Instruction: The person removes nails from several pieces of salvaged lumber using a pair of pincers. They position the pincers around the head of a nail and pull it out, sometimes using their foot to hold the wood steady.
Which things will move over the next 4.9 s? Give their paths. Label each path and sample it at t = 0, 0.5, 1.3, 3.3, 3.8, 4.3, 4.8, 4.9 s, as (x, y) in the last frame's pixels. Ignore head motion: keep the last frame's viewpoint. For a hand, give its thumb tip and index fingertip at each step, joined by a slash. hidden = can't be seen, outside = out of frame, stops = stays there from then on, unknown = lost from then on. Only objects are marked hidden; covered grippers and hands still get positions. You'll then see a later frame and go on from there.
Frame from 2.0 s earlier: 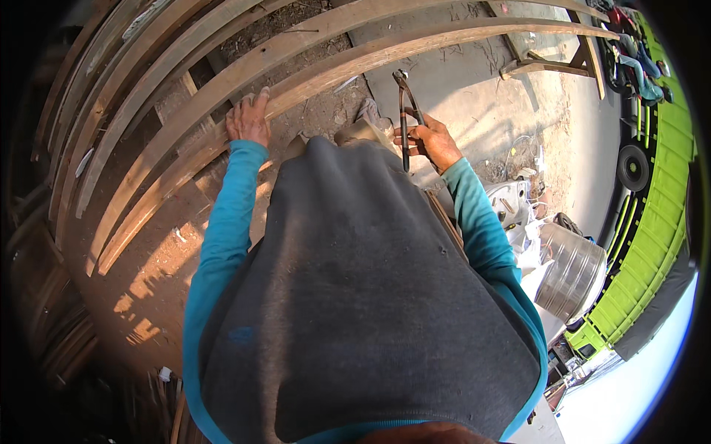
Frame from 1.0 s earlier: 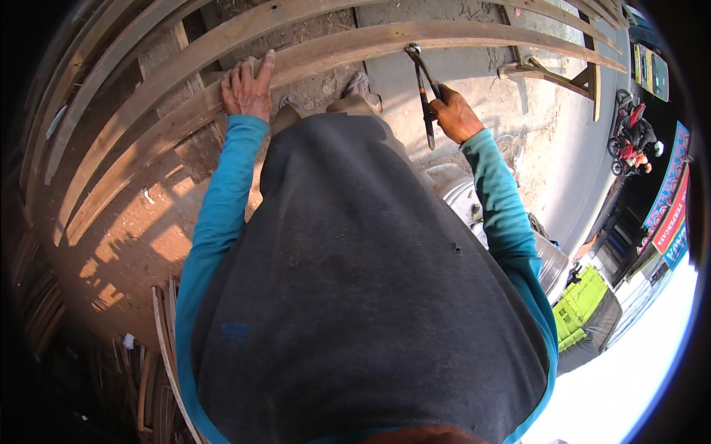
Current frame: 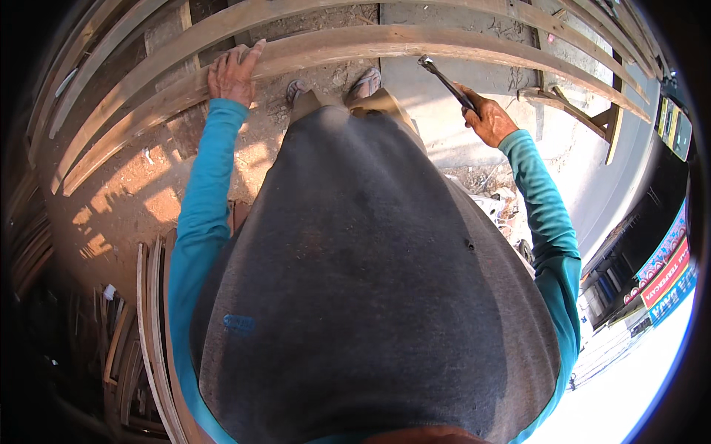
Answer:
metal pincers: (449, 84) (423, 94) (436, 74) (426, 99) (395, 94) (387, 97) (401, 93) (400, 91)
long wooden plank: (367, 42) (365, 41) (360, 43) (353, 43) (349, 42) (331, 46) stops
right hand: (468, 110)/(456, 85) (433, 116)/(426, 94) (469, 89)/(448, 69) (434, 116)/(427, 98) (403, 118)/(398, 96) (382, 110)/(383, 102) (398, 114)/(399, 95) (401, 113)/(399, 96)

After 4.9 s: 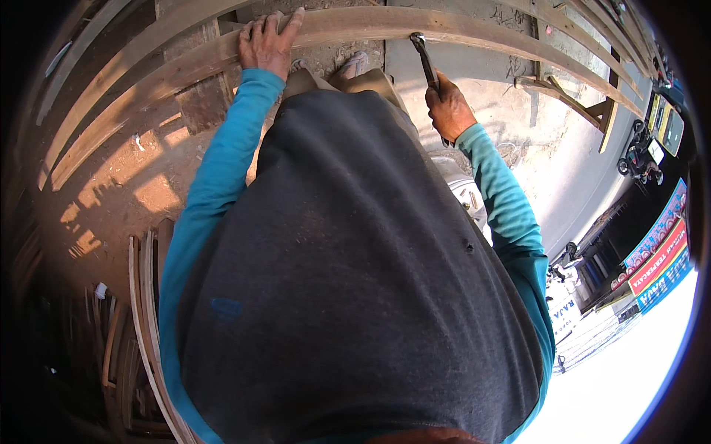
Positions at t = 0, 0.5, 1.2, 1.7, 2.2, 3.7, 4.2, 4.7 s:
metal pincers: (429, 71) (440, 61) (421, 76) (395, 68) (394, 73) (406, 69) (457, 57) (369, 81)
long wooden plank: (364, 22) (375, 19) (378, 8) (349, 14) (326, 18) (314, 25) (347, 22) (340, 21)
left hand: (275, 41)/(299, 10) (267, 43)/(294, 12) (270, 33)/outside (232, 49)/(239, 20) (233, 48)/(244, 19) (230, 51)/(246, 23) (221, 65)/(236, 27) (224, 64)/(240, 26)
right hand: (430, 93)/(427, 76) (453, 81)/(446, 67) (433, 102)/(420, 76) (401, 81)/(392, 76) (397, 83)/(392, 85) (406, 87)/(407, 92) (479, 73)/(469, 60) (381, 109)/(366, 90)

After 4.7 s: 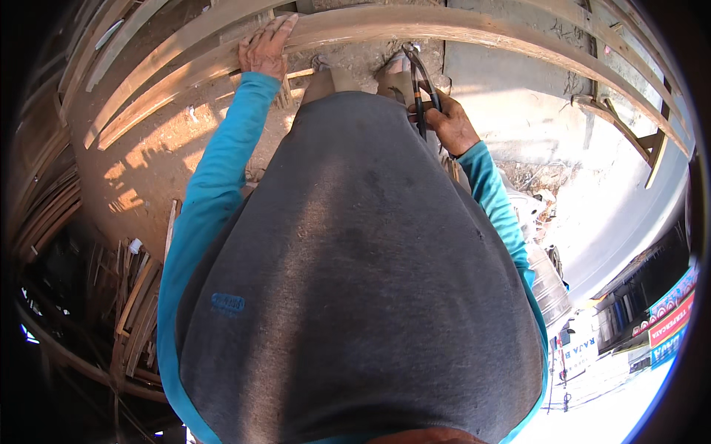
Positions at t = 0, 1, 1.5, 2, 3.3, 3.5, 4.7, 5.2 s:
metal pincers: (421, 84) (412, 80) (423, 81) (422, 75) (409, 79) (414, 79) (427, 89) (389, 71)
long wooden plank: (396, 21) (353, 22) (348, 24) (340, 25) (342, 24) (341, 25) (349, 13) (349, 11)
left hand: (280, 52)/(296, 18) (289, 36)/(307, 11) (290, 38)/(307, 13) (291, 39)/(307, 13) (289, 41)/(307, 14) (289, 42)/(306, 15) (247, 50)/(231, 23) (208, 64)/(199, 44)
right hand: (430, 114)/(418, 93) (411, 102)/(411, 94) (420, 104)/(420, 93) (419, 101)/(424, 81) (419, 97)/(411, 82) (418, 92)/(412, 89) (435, 117)/(426, 88) (396, 90)/(394, 67)

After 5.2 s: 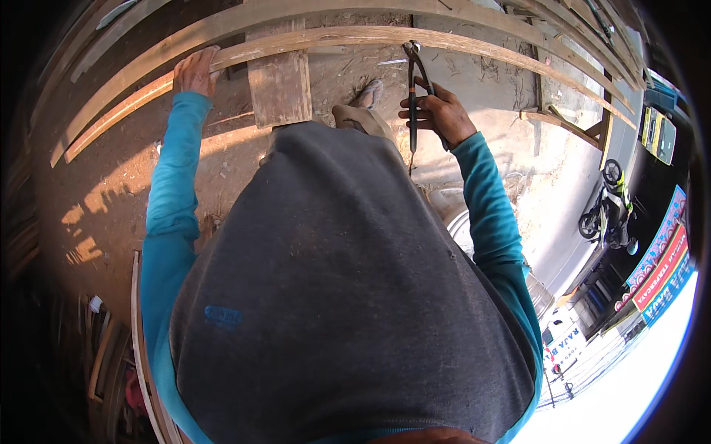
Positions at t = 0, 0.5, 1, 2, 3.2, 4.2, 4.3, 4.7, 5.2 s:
metal pincers: (416, 84) (410, 92) (421, 88) (429, 73) (369, 79) (370, 101) (371, 100) (372, 100) (381, 100)
long wooden plank: (367, 34) (358, 44) (344, 47) (350, 47) (360, 44) (342, 44) (342, 45) (335, 49) (332, 49)
left hand: (216, 71)/(214, 45) (221, 85)/(219, 59) (223, 88)/(222, 56) (221, 86)/(223, 51) (223, 78)/(227, 46) (199, 83)/(207, 56) (200, 84)/(207, 57) (204, 89)/(209, 59) (207, 90)/(212, 59)
right hand: (426, 99)/(415, 83) (414, 100)/(408, 97) (422, 106)/(420, 101) (442, 87)/(440, 80) (349, 79)/(343, 82) (376, 118)/(370, 106) (377, 117)/(369, 109) (374, 112)/(368, 111) (386, 100)/(368, 99)

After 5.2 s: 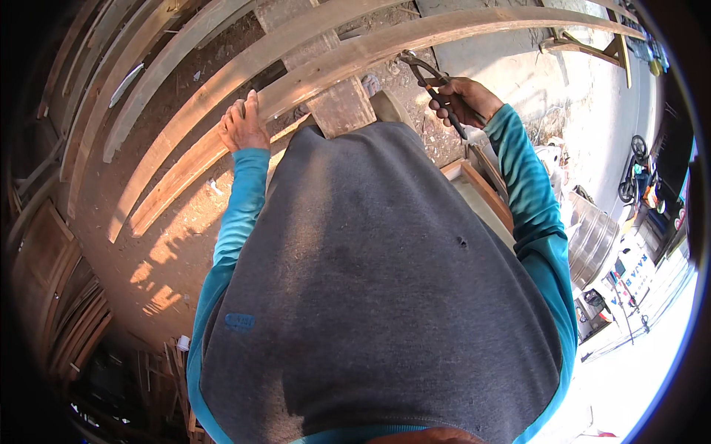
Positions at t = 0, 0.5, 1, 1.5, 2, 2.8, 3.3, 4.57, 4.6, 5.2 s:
metal pincers: (435, 88) (385, 92) (418, 89) (407, 91) (436, 99) (402, 91) (384, 82) (400, 83) (399, 83) (393, 105)
long wooden plank: (367, 49) (363, 48) (366, 43) (366, 49) (360, 42) (363, 50) (399, 39) (347, 57) stops
left hand: (258, 121)/(254, 92) (251, 120)/(250, 90) (249, 117)/(251, 90) (258, 119)/(252, 92) (247, 114)/(245, 89) (271, 100)/(273, 74) (274, 105)/(273, 73) (271, 103)/(275, 75) stops
right hand: (441, 88)/(423, 89) (377, 100)/(372, 100) (425, 99)/(415, 89) (401, 96)/(392, 101) (436, 105)/(427, 98) (401, 103)/(399, 102) (382, 106)/(383, 91) (400, 114)/(405, 109) (397, 115)/(402, 110) (402, 112)/(393, 104)

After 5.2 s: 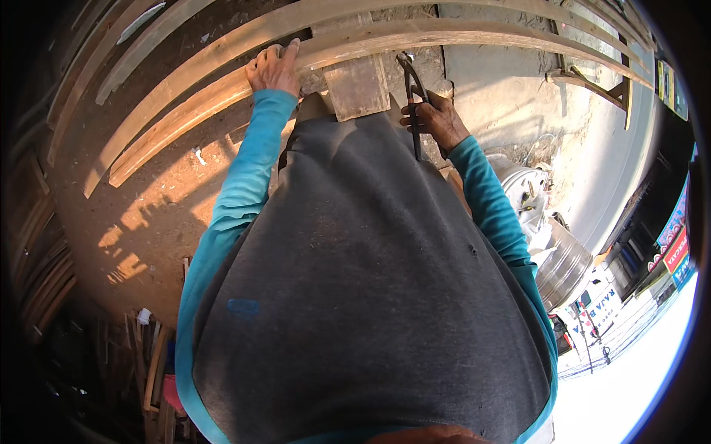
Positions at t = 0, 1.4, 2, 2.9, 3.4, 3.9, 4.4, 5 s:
metal pincers: (413, 95) (447, 58) (427, 61) (378, 109) (383, 93) (385, 95) (406, 81) (361, 103)
long wooden plank: (372, 39) (361, 40) (355, 41) (342, 46) (340, 46) (330, 51) stops
left hand: (283, 68)/(296, 41) (283, 75)/(287, 45) (279, 80)/(278, 49) (243, 92)/(239, 63) (241, 93)/(241, 70) (238, 87)/(240, 72) (235, 95)/(240, 72) (233, 93)/(239, 71)
right hand: (422, 103)/(411, 95) (424, 81)/(424, 71) (416, 80)/(419, 84) (383, 118)/(370, 105) (389, 107)/(391, 85) (391, 111)/(391, 88) (428, 94)/(429, 97) (383, 130)/(367, 101)

